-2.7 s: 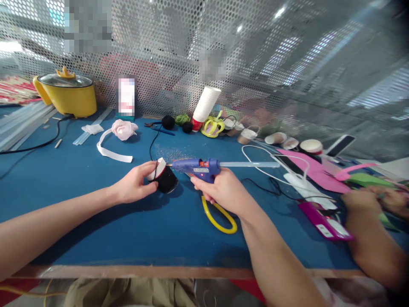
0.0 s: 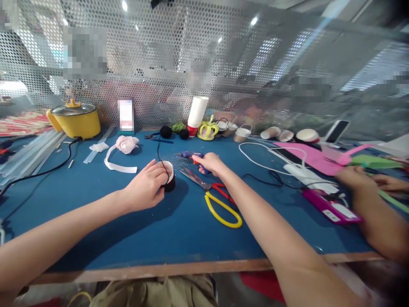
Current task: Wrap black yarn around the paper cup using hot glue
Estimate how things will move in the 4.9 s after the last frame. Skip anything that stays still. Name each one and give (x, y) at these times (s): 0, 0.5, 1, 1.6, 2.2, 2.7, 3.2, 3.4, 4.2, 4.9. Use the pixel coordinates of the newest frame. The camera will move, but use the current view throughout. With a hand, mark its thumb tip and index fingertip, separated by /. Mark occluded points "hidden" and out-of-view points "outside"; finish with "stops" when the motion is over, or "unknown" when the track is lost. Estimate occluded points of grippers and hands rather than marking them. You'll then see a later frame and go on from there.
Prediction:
paper cup wrapped in black yarn: (167, 176) (170, 182) (168, 183) (167, 183) (171, 184) (173, 185) (171, 184) (170, 183) (166, 183) (165, 184)
left hand: (160, 188)/(167, 187) (162, 193)/(168, 192) (162, 186)/(165, 185) (161, 185)/(161, 184) (164, 187)/(165, 186) (165, 189)/(168, 186) (163, 190)/(171, 180) (162, 189)/(170, 179) (167, 186)/(167, 188) (165, 187)/(166, 188)
right hand: (192, 157)/(197, 166) (160, 163)/(162, 171) (183, 154)/(185, 158) (186, 154)/(189, 158) (183, 156)/(187, 160) (177, 162)/(180, 166) (174, 165)/(174, 172) (175, 164)/(174, 172) (171, 170)/(171, 172) (169, 171)/(170, 174)

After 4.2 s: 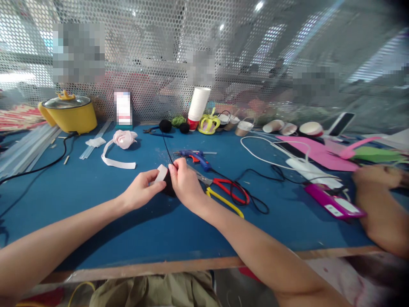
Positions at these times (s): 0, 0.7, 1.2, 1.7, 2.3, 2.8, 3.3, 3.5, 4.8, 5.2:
blue hot glue gun: (196, 157) (196, 157) (196, 157) (196, 157) (196, 157) (196, 157) (196, 157) (196, 156) (203, 150) (194, 169)
left hand: (167, 183)/(167, 184) (165, 184)/(166, 184) (163, 185)/(161, 186) (165, 187)/(163, 187) (163, 180)/(159, 184) (163, 180)/(162, 180) (162, 178)/(162, 179) (163, 180)/(163, 180) (163, 178)/(160, 181) (161, 175)/(158, 179)

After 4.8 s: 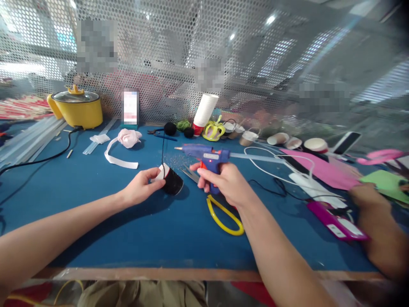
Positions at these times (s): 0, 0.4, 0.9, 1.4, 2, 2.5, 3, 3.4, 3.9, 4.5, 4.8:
blue hot glue gun: (209, 156) (198, 175) (195, 178) (194, 180) (194, 180) (200, 175) (200, 175) (200, 176) (196, 178) (202, 172) (201, 171)
left hand: (165, 180)/(161, 184) (163, 178)/(160, 181) (163, 178)/(161, 182) (163, 179)/(165, 178) (163, 179)/(168, 175) stops
right hand: (196, 169)/(194, 170) (190, 184)/(192, 192) (191, 186)/(190, 187) (190, 187)/(188, 186) (191, 188)/(191, 192) (192, 185)/(193, 191) (193, 185)/(198, 196) (193, 184)/(194, 190) (191, 188)/(191, 193) (194, 182)/(200, 192) (193, 182)/(198, 191)

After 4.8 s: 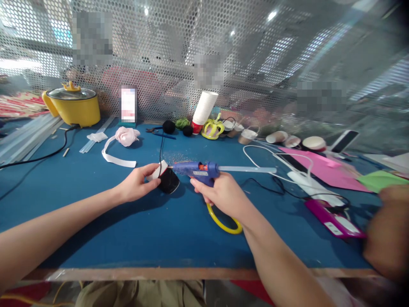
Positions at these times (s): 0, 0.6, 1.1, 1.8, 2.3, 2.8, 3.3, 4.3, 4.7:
blue hot glue gun: (199, 170) (199, 170) (199, 170) (200, 170) (198, 174) (200, 173) (200, 168) (194, 154) (200, 159)
right hand: (192, 180)/(197, 190) (192, 180)/(196, 189) (192, 180)/(196, 188) (192, 181)/(196, 190) (190, 184)/(195, 193) (191, 185)/(197, 195) (192, 179)/(198, 190) (193, 151)/(195, 156) (159, 154)/(158, 162)

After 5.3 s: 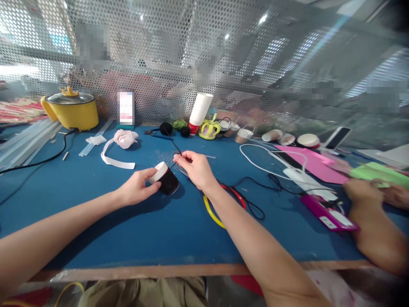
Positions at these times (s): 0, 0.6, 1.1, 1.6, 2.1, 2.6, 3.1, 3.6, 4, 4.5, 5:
paper cup wrapped in black yarn: (166, 178) (167, 180) (167, 180) (167, 181) (162, 183) (164, 183) (163, 183) (161, 182) (170, 187) (171, 187) (169, 183)
right hand: (173, 155)/(175, 163) (169, 158)/(174, 167) (165, 159)/(173, 169) (170, 160)/(173, 170) (164, 167)/(168, 173) (169, 165)/(171, 171) (168, 166)/(170, 173) (164, 169)/(166, 174) (160, 151)/(161, 155) (167, 141)/(170, 146) (191, 157)/(194, 153)

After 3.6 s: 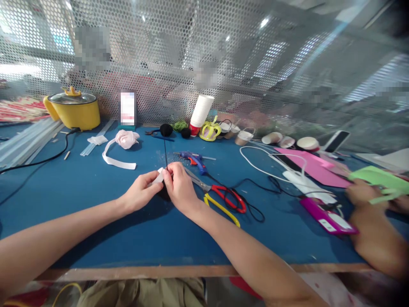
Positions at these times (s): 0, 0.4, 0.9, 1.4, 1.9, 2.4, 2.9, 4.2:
paper cup wrapped in black yarn: (162, 183) (171, 188) (172, 188) (171, 184) (168, 180) stops
blue hot glue gun: (194, 159) (194, 159) (193, 158) (193, 158) (200, 158) (197, 170) (194, 174) (197, 170)
right hand: (166, 170)/(168, 175) (162, 152)/(163, 156) (168, 142)/(171, 148) (192, 158)/(195, 155) (193, 168)/(193, 168) (190, 180)/(197, 189) (191, 182)/(195, 192) (191, 179)/(198, 189)

